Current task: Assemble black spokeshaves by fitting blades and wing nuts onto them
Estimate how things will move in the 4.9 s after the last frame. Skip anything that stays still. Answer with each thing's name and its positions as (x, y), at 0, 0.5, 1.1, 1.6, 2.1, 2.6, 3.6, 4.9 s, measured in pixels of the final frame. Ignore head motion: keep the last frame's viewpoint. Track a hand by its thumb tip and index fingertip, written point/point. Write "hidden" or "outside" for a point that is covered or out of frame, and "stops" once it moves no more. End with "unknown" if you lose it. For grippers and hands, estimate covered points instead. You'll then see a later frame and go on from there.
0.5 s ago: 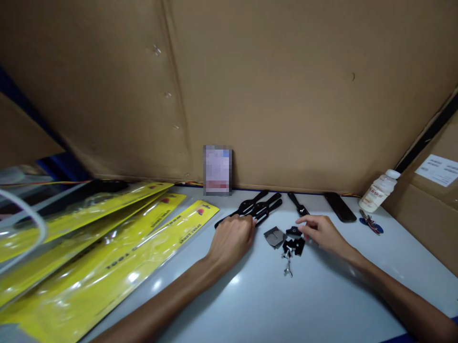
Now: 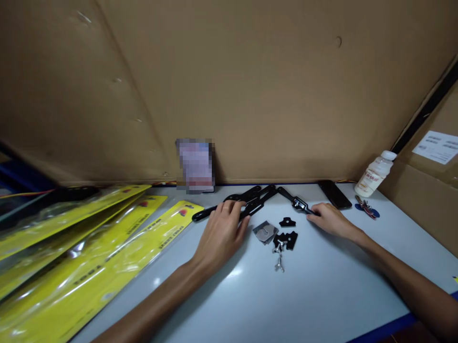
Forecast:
black spokeshave: (301, 204) (280, 229) (279, 221) (288, 236) (282, 233) (280, 230) stops
left hand: (248, 215)/(247, 208) (265, 236)/(262, 218) (267, 235)/(266, 249) (276, 255)/(274, 257) (274, 249)/(272, 254) (272, 242)/(265, 261) (271, 238)/(265, 257) (265, 235)/(259, 255)
right hand: (309, 216)/(313, 220) (302, 227)/(304, 232) (294, 222)/(301, 231) (287, 237)/(289, 254) (284, 240)/(295, 246) (289, 237)/(280, 242) (294, 232)/(283, 238) (288, 233)/(281, 233)

